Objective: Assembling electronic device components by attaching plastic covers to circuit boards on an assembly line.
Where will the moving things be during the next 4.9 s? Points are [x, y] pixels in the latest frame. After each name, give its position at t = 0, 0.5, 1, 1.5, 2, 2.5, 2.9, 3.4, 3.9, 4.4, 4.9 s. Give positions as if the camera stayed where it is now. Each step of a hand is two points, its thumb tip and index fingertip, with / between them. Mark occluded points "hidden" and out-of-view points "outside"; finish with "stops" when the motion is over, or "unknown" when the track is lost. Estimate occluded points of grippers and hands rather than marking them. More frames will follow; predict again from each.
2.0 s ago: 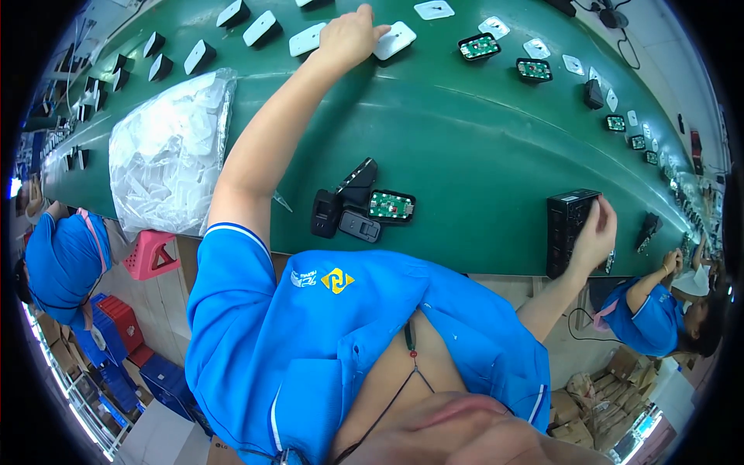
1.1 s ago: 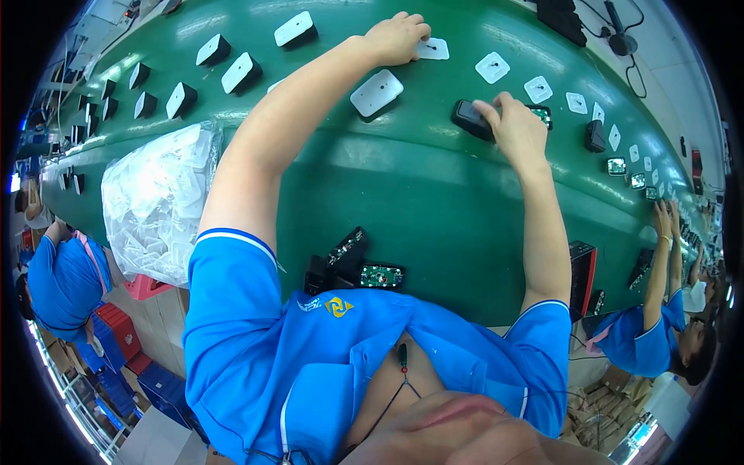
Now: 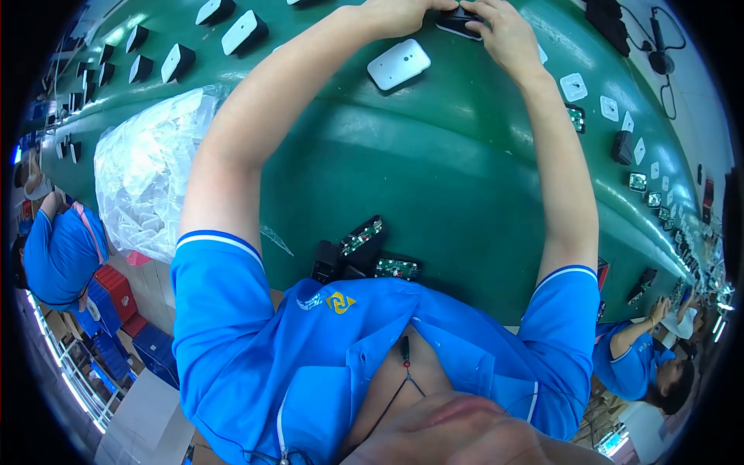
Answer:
black housing with circuit board: [460, 22] [454, 23] [437, 18] [417, 14] [394, 11] [407, 15] [422, 20] stops
white plastic cover: [456, 33] [451, 32] [433, 22] [412, 12] [387, 2] [419, 7] stops
black housing with circuit board: [574, 119] [574, 119] [574, 119] [574, 119] [546, 101] [533, 130] [533, 128] [504, 69] [488, 70] stops
white plastic cover: [541, 53] [541, 53] [541, 53] [541, 53] [541, 53] [541, 53] [524, 62] [511, 86] [499, 83] [503, 79] [507, 75]
left hand: [429, 16]/[447, 13] outside outside outside [368, 4]/[357, 14] [490, 36]/[464, 23] [493, 68]/[488, 51] [472, 65]/[497, 50] [451, 70]/[465, 58] [426, 70]/[436, 55] [444, 85]/[445, 60]
right hand: [478, 28]/[471, 9] [477, 27]/[469, 13] [467, 38]/[459, 28] outside [544, 109]/[547, 84] [542, 129]/[549, 112] [541, 137]/[545, 113] [506, 74]/[504, 53] [501, 87]/[501, 72] [490, 96]/[489, 81] [492, 67]/[492, 52]

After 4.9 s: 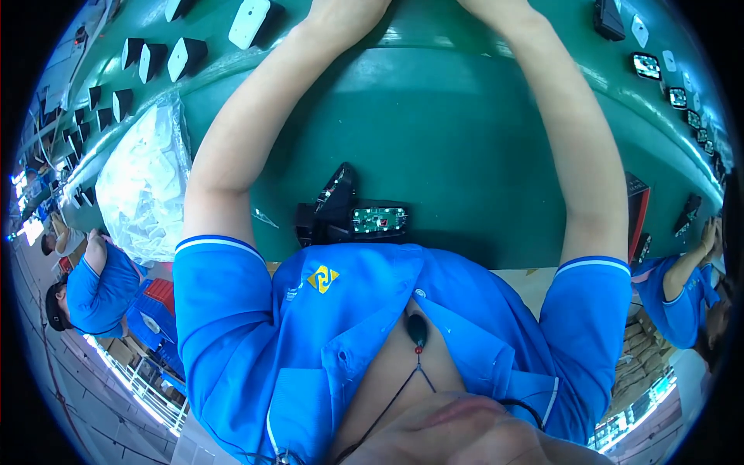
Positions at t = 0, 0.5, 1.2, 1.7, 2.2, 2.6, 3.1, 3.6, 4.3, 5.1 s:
black housing with circuit board: [609, 19] [609, 19] [597, 27] [589, 34] [571, 10] outside outside outside outside [443, 30]
white plastic cover: outside outside outside outside [532, 7] [511, 10] [507, 4] [507, 2] outside [442, 11]
left hand: [391, 10]/outside outside outside outside outside outside outside [433, 1]/outside outside [418, 7]/[411, 11]
right hand: outside outside outside [570, 21]/[582, 14] [558, 15]/outside [505, 0]/outside [495, 4]/outside [490, 9]/outside outside outside

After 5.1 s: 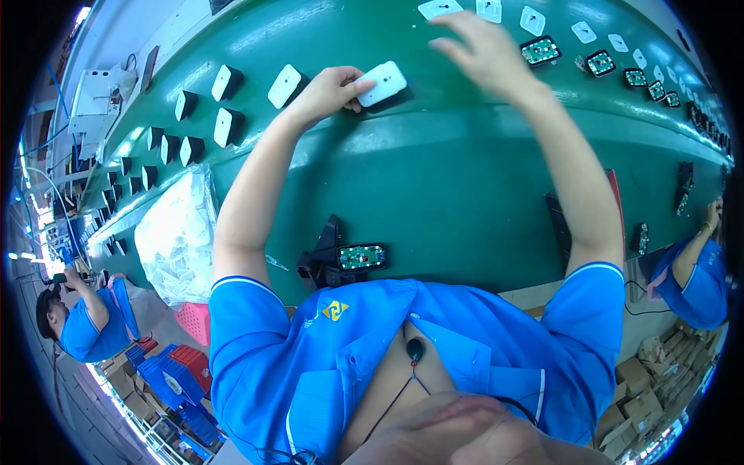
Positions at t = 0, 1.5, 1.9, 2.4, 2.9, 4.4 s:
black housing with circuit board: [387, 98] [363, 106] stops
white plastic cover: [380, 84] [351, 97] stops
black housing with circuit board: [538, 51] [424, 18] [413, 22] [425, 29] [418, 31] [314, 56]
white plastic cover: [439, 8] [401, 20] [411, 27] [422, 34] [417, 33] [301, 51]
black housing with circuit board: [600, 63] [600, 63] [600, 63] [600, 63] [600, 63] [575, 49]
white plastic cover: [488, 9] [488, 9] [488, 9] hidden hidden [458, 3]
left hand: [370, 84]/[369, 87] [397, 32]/[402, 17] [392, 41]/[398, 27] [396, 48]/[402, 34] [385, 47]/[391, 35] [457, 11]/[422, 5]
right hand: [451, 42]/[443, 24] [435, 29]/[436, 21] [415, 22]/[412, 16] [435, 32]/[434, 29] [421, 16]/[416, 9] [570, 56]/[570, 37]

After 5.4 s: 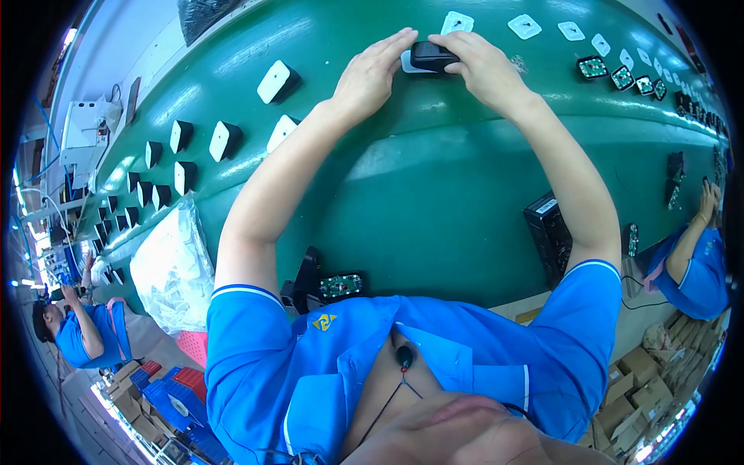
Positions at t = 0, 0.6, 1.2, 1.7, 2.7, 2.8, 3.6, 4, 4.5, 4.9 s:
black housing with circuit board: [434, 56] [417, 60] [411, 63] [384, 41] [381, 59] [381, 60] [359, 77] [338, 81] [314, 86] [314, 86]
white plastic cover: [413, 63] hidden hidden hidden [368, 56] [367, 58] [336, 91] [321, 86] stops
black housing with circuit board: [308, 271] [308, 271] [308, 271] [308, 271] [308, 271] [308, 271] [319, 263] [408, 184] [478, 78] [444, 58]
white plastic cover: [457, 24] [457, 24] [457, 24] [457, 24] [457, 24] [457, 24] [457, 24] [451, 43] [446, 60] [439, 71]
left hand: [400, 63]/[414, 42] [386, 76]/[404, 53] [405, 83]/[399, 53] [378, 46]/[373, 38] [373, 52]/[360, 68] [373, 52]/[358, 69] [369, 23]/[354, 27] [421, 38]/[406, 31] [434, 63]/[437, 40] [419, 71]/[435, 47]
right hand: [453, 64]/[439, 37] [436, 65]/[419, 46] [428, 63]/[411, 50] [377, 44]/[388, 30] [325, 218]/[318, 197] [325, 234]/[315, 214] [315, 251]/[294, 241] [427, 187]/[399, 163] [486, 105]/[476, 72] [458, 61]/[444, 39]

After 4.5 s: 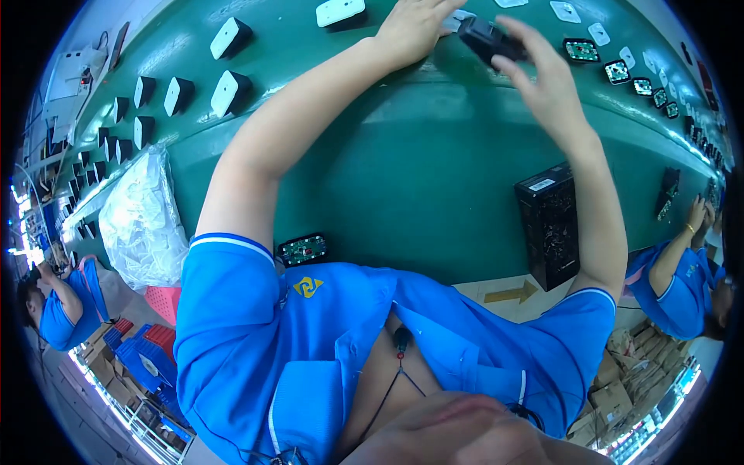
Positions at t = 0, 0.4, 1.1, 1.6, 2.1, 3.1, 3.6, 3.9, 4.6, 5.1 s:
black housing with circuit board: [489, 41] [455, 19] [446, 29] [467, 25] [412, 39] hidden hidden hidden hidden hidden
white plastic cover: [457, 21] [448, 31] [458, 31] [465, 31] [407, 29] [372, 33] [353, 36] stops
black housing with circuit board: [302, 249] [302, 249] [302, 249] [302, 249] [302, 249] [480, 121] [526, 28] [498, 21] [482, 33] hidden
white plastic cover: [511, 2] [511, 2] hidden hidden hidden hidden [489, 27] [485, 31] [480, 38] hidden
left hand: [442, 23]/[450, 2] [426, 27]/[446, 7] [423, 44]/[441, 19] [437, 44]/[435, 29] [410, 37]/[398, 49] outside [471, 26]/[469, 13] [460, 22]/[466, 13] [465, 28]/[472, 10] [464, 38]/[464, 15]
right hand: [493, 69]/[488, 35] [469, 25]/[458, 2] [466, 39]/[454, 20] [484, 26]/[473, 12] [422, 57]/[408, 31] [485, 135]/[479, 107] [537, 43]/[533, 23] [513, 29]/[506, 12] [505, 48]/[498, 37] [509, 46]/[506, 37]

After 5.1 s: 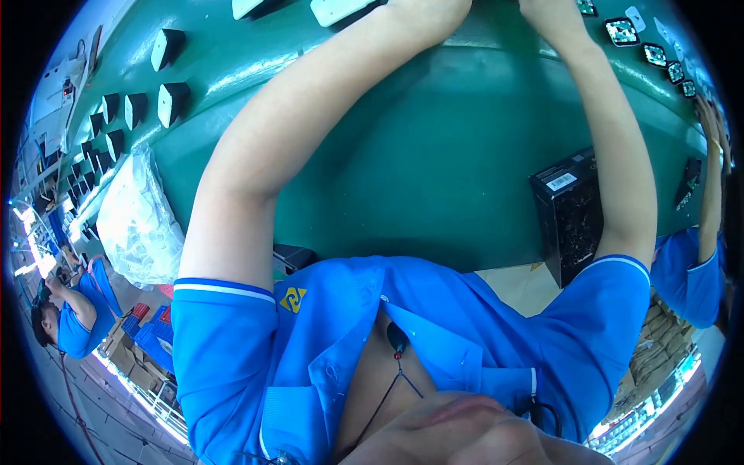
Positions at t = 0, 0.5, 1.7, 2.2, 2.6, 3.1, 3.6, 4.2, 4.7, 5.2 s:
black housing with circuit board: hidden hidden [262, 214] [363, 106] [451, 68] outside outside outside outside outside
black housing with circuit board: [585, 6] [585, 6] [585, 6] [585, 6] [585, 6] [585, 6] [585, 6] [585, 6] [585, 6] outside
right hand: [527, 9]/outside outside [295, 251]/[272, 252] [384, 115]/[355, 90] [476, 78]/[460, 41] outside outside outside outside [507, 7]/outside

